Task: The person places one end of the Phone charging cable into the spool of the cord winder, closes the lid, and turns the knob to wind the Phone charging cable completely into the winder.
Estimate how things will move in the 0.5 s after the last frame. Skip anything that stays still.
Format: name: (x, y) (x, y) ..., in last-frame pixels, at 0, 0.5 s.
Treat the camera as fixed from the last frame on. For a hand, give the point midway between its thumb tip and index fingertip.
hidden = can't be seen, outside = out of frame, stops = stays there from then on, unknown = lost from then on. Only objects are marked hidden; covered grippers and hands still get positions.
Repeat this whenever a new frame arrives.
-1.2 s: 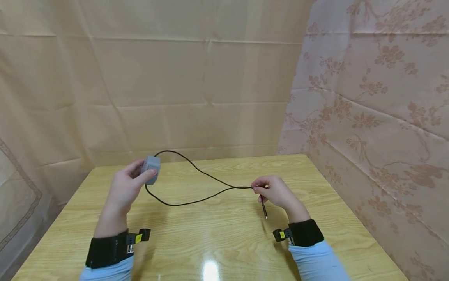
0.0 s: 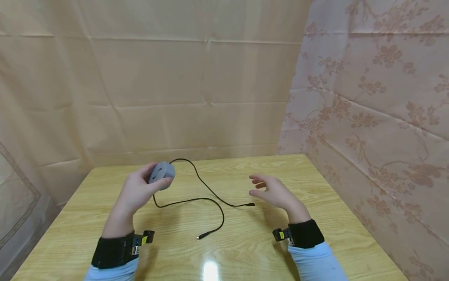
grey hexagonal cord winder: (163, 174) (173, 176)
left hand: (164, 170) (179, 173)
right hand: (250, 184) (244, 174)

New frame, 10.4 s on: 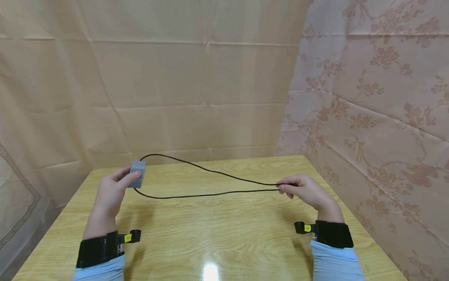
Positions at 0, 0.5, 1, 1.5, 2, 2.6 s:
grey hexagonal cord winder: (138, 173) (138, 173) (137, 172) (144, 172) (158, 174) (165, 177)
black phone charging cable: (208, 169) (209, 169) (208, 169) (209, 174) (205, 189) (206, 192)
left hand: (137, 168) (138, 169) (137, 168) (144, 168) (158, 169) (169, 173)
right hand: (279, 186) (282, 182) (278, 183) (274, 186) (257, 198) (254, 199)

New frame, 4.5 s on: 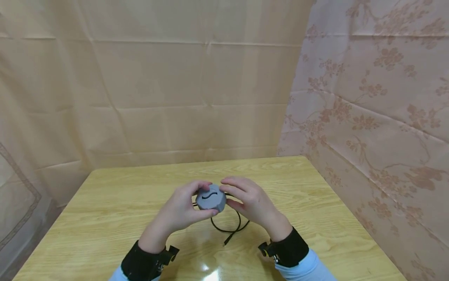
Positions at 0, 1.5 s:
grey hexagonal cord winder: (211, 198) (218, 192)
black phone charging cable: (226, 231) (220, 214)

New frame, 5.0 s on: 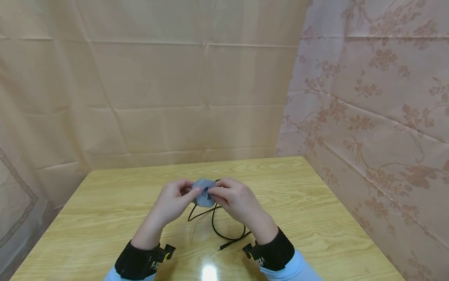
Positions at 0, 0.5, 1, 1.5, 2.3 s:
black phone charging cable: (213, 214) (213, 215) (224, 220) (224, 219) (212, 214)

